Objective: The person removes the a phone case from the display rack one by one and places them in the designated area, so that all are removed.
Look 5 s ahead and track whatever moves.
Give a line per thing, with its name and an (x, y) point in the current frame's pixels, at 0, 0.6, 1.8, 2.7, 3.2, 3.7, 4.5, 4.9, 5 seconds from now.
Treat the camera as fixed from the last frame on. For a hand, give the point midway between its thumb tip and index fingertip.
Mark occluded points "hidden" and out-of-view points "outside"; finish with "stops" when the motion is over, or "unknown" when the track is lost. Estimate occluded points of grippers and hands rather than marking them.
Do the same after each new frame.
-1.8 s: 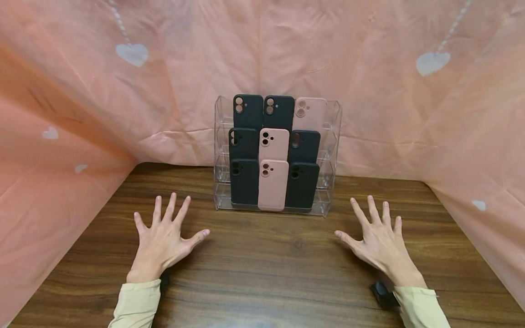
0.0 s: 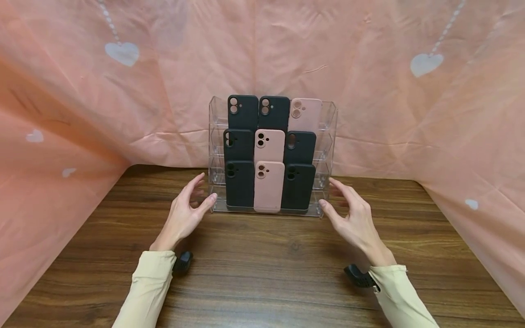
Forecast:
black phone case: (298, 189) (298, 189) (297, 188) (303, 184) (307, 179) (299, 188) (281, 207) (276, 215) (275, 216)
right hand: (330, 191) (322, 184) (317, 180) (323, 180) (328, 176) (322, 180) (304, 192) (298, 198) (297, 199)

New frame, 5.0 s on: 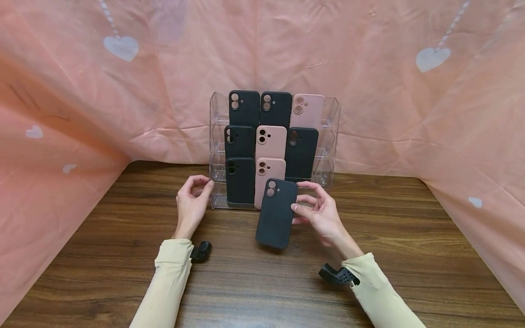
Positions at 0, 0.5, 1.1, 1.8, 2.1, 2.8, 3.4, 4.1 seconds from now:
black phone case: (276, 213) (269, 222) (258, 228) (252, 230) (249, 233) (243, 237) (239, 238) (238, 237)
right hand: (298, 196) (288, 203) (277, 207) (269, 210) (266, 214) (260, 219) (257, 219) (255, 220)

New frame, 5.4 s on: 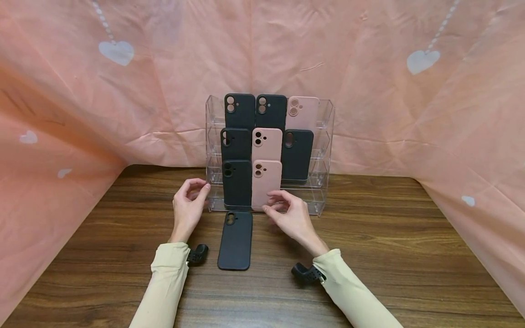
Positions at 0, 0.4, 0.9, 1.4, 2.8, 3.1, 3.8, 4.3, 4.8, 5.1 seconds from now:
pink phone case: (266, 186) (266, 186) (266, 186) (266, 185) (267, 183) (268, 180) (270, 186) (269, 196) (269, 206) (268, 212)
right hand: (269, 202) (279, 191) (286, 184) (285, 184) (285, 180) (287, 177) (290, 183) (289, 192) (288, 200) (289, 205)

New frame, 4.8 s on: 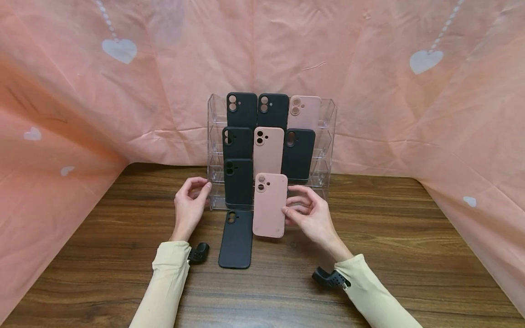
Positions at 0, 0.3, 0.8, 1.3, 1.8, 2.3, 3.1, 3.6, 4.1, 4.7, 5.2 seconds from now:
pink phone case: (270, 205) (269, 211) (269, 217) (270, 225) (272, 232) (271, 235) (268, 239) stops
right hand: (290, 199) (290, 204) (290, 210) (289, 217) (289, 222) (287, 225) (283, 230) (281, 232) (281, 228) (284, 213) (278, 194)

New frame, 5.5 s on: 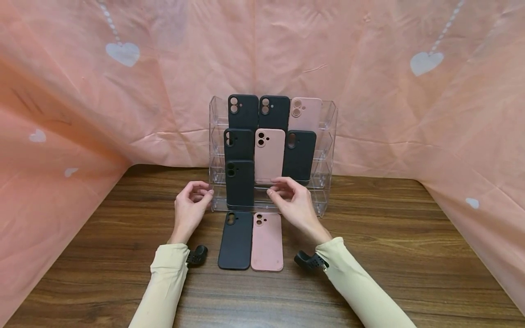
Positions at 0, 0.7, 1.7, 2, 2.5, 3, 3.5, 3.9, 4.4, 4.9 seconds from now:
black phone case: (240, 185) (240, 185) (239, 186) (239, 187) (240, 186) (251, 182) (255, 183) (267, 191) (282, 201) (295, 213)
right hand: (275, 187) (265, 176) (258, 176) (257, 176) (258, 175) (265, 167) (272, 166) (283, 172) (298, 182) (311, 193)

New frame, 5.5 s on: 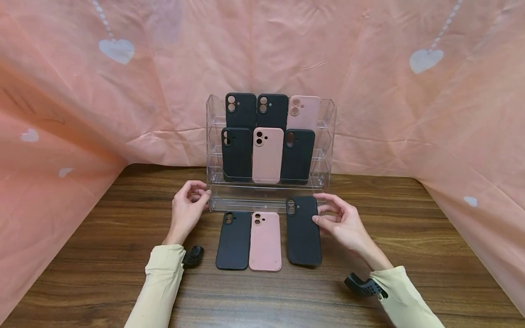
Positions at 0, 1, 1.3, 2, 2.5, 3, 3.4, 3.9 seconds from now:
black phone case: (304, 231) (302, 240) (300, 241) (296, 242) stops
right hand: (317, 208) (317, 218) (316, 220) (310, 222) (308, 224) (308, 222) (314, 207) (320, 183)

